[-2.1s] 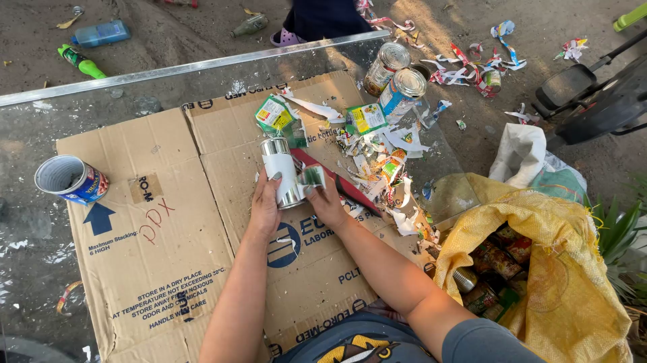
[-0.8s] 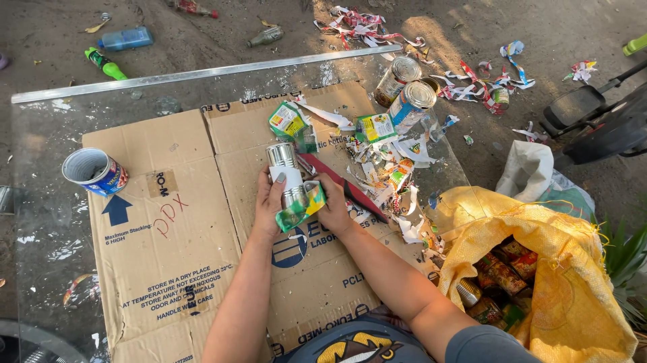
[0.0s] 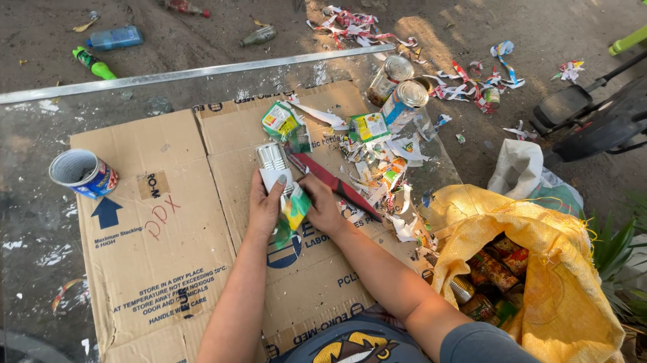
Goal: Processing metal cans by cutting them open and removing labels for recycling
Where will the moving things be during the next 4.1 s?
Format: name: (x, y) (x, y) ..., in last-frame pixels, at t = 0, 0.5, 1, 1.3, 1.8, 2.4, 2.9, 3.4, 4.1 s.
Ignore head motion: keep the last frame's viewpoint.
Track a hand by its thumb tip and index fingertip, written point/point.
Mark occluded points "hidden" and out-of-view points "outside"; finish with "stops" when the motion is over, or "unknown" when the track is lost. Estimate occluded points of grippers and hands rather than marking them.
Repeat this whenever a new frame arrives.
green and yellow paper label with white backing: (292, 214) (296, 210) (308, 201) (306, 203) (304, 208) (314, 194) (314, 194) (315, 195) (294, 204)
left hand: (286, 178)/(271, 160) (292, 183)/(270, 164) (292, 181)/(270, 163) (288, 182)/(269, 164) (282, 181)/(273, 171) (280, 180)/(272, 164) (273, 181)/(270, 167) (270, 174)/(268, 161) (289, 185)/(272, 169)
right hand: (293, 196)/(295, 193) (292, 201)/(292, 192) (294, 198)/(298, 190) (293, 199)/(304, 196) (295, 194)/(305, 193) (300, 188)/(306, 183) (310, 172)/(308, 166) (297, 190)/(304, 171) (289, 203)/(293, 174)

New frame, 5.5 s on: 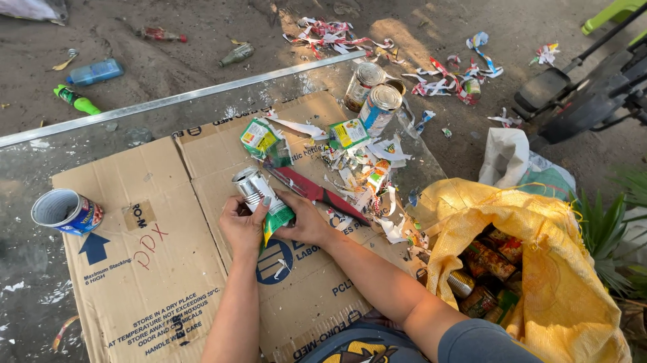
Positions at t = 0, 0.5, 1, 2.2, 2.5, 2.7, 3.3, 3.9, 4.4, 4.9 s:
ribbed silver tin can: (257, 192) (262, 189) (264, 189) (255, 200) (263, 198) (269, 197) (267, 192) (265, 188) (257, 194) (259, 195)
green and yellow paper label with white backing: (277, 219) (278, 218) (279, 220) (287, 214) (280, 221) (281, 231) (280, 230) (277, 228) stops
left hand: (268, 201)/(254, 201) (258, 198)/(261, 190) (272, 199)/(263, 186) (259, 197)/(249, 185) (277, 208)/(257, 184) (279, 210)/(259, 181) (274, 205)/(252, 181) (276, 206)/(252, 180) (265, 199)/(247, 189) (259, 196)/(249, 189)
right hand: (270, 235)/(272, 192) (266, 233)/(275, 188) (266, 230)/(272, 190) (291, 196)/(276, 192) (292, 199)/(281, 190) (281, 205)/(277, 184) (277, 210)/(273, 183) (275, 209)/(274, 178) (271, 217)/(268, 187) (273, 213)/(271, 184)

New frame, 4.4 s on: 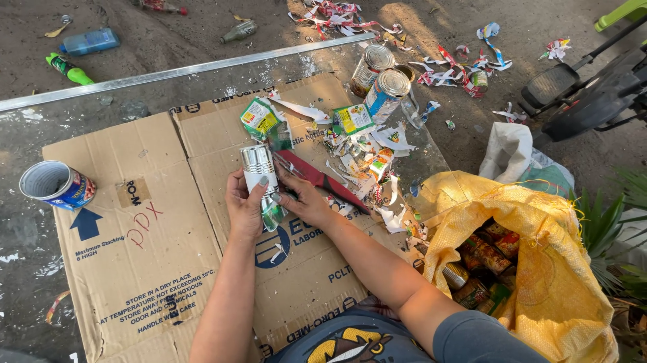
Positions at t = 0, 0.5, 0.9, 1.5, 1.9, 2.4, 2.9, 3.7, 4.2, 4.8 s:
ribbed silver tin can: (261, 174) (263, 175) (262, 176) (259, 177) (263, 178) (261, 180) (257, 180) (263, 180) (259, 180) (266, 188)
green and yellow paper label with white backing: (272, 214) (274, 211) (279, 209) (272, 215) (281, 210) (279, 211) (272, 214) (272, 212) (273, 211) (276, 178)
left hand: (268, 180)/(251, 169) (262, 177)/(253, 169) (274, 188)/(235, 156) (246, 178)/(234, 156) (270, 182)/(242, 159) (268, 180)/(244, 160) (253, 176)/(246, 161) (257, 179)/(246, 160) (262, 180)/(242, 163) (277, 190)/(246, 162)
right hand: (274, 199)/(272, 168) (275, 195)/(275, 165) (284, 185)/(277, 160) (277, 192)/(273, 169) (275, 187)/(279, 182) (278, 184)/(280, 177) (275, 185)/(274, 183) (274, 186)/(281, 178) (273, 185)/(274, 182) (292, 175)/(286, 169)

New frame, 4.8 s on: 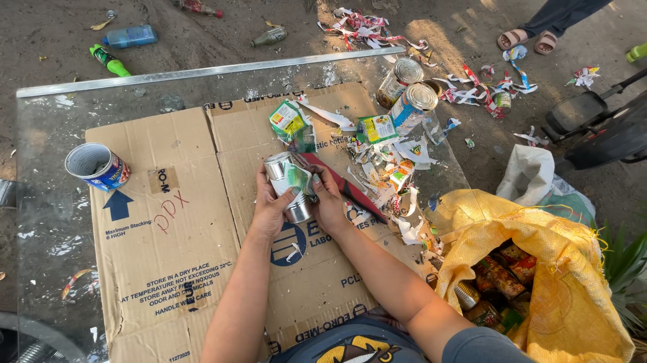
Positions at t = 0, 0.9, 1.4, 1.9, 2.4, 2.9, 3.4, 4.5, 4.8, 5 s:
ribbed silver tin can: (288, 188) (272, 180) (270, 178) (265, 177) (275, 179) (270, 181) (263, 181) (276, 182) stops
red-bladed knife: (344, 187) (335, 182) (350, 189) (357, 241) (353, 238) (356, 247) (337, 248) (330, 224) (343, 184) (343, 175)
left hand: (298, 190)/(270, 161) (264, 173)/(267, 162) (253, 170)/(263, 162) (245, 168)/(264, 163) (257, 170)/(276, 165) (250, 170)/(274, 167) (239, 170)/(267, 168) (256, 174)/(270, 173) (268, 173)/(265, 169) (273, 172)/(268, 165)
right hand: (315, 177)/(309, 170) (341, 185)/(346, 168) (364, 214)/(356, 182) (376, 264)/(370, 234) (365, 260)/(360, 230) (370, 263)/(363, 239) (347, 260)/(344, 238) (332, 235)/(331, 217) (348, 198)/(346, 168) (346, 188)/(341, 171)

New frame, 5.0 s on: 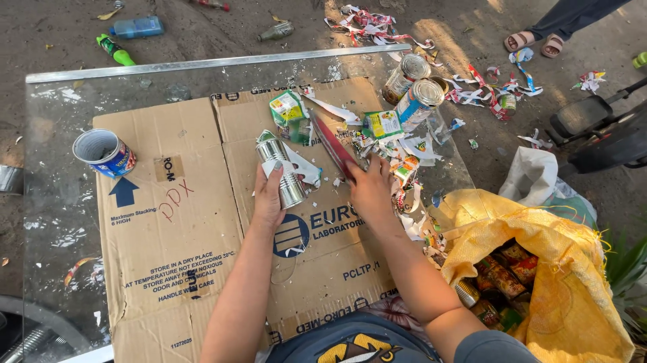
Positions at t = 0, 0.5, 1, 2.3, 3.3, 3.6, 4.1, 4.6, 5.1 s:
ribbed silver tin can: (281, 173) (286, 173) (294, 169) (283, 171) (288, 173) (293, 176) (294, 180) (297, 181) (276, 173)
left hand: (279, 164)/(274, 156) (272, 162)/(268, 150) (276, 169)/(280, 159) (266, 161)/(276, 156) (281, 164)/(278, 149) (287, 167)/(290, 154) (286, 170)/(294, 164) (291, 168)/(300, 166) (262, 159)/(278, 161)
right hand: (351, 181)/(346, 164) (308, 165)/(296, 173) (322, 163)/(310, 165) (303, 167)/(297, 160) (309, 167)/(307, 151) (317, 164)/(309, 164) (319, 167)/(311, 168) (321, 172)/(315, 170) (321, 181)/(314, 175)

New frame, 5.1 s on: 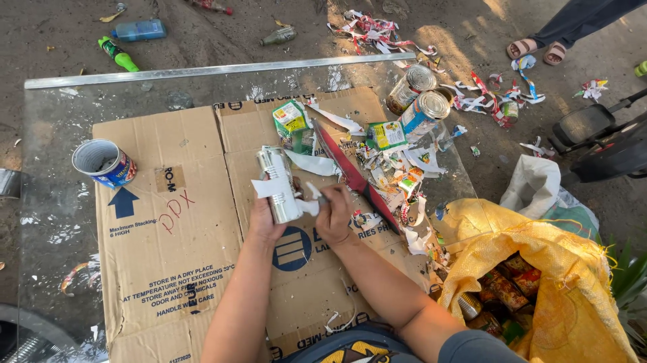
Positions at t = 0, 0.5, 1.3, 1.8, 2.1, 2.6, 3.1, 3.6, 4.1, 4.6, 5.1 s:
ribbed silver tin can: (279, 185) (272, 180) (273, 179) (276, 182) (272, 178) (280, 175) (285, 181) (289, 185) (300, 193) (277, 171) (293, 174)
left hand: (264, 171)/(281, 173) (258, 175)/(267, 166) (265, 177)/(256, 158) (266, 182)/(259, 160) (265, 172)/(263, 158) (309, 193)/(281, 164) (293, 186)/(283, 165) (285, 182)/(290, 167) (301, 190)/(298, 175) (276, 181)/(262, 149) (273, 187)/(272, 171)
right hand: (325, 196)/(318, 189) (301, 191)/(296, 181) (302, 190)/(297, 180) (303, 193)/(298, 186) (309, 184)/(301, 190) (297, 201)/(302, 174) (320, 172)/(317, 179) (322, 170)/(321, 162) (316, 171)/(322, 166) (308, 183)/(317, 161) (309, 171)/(322, 147)

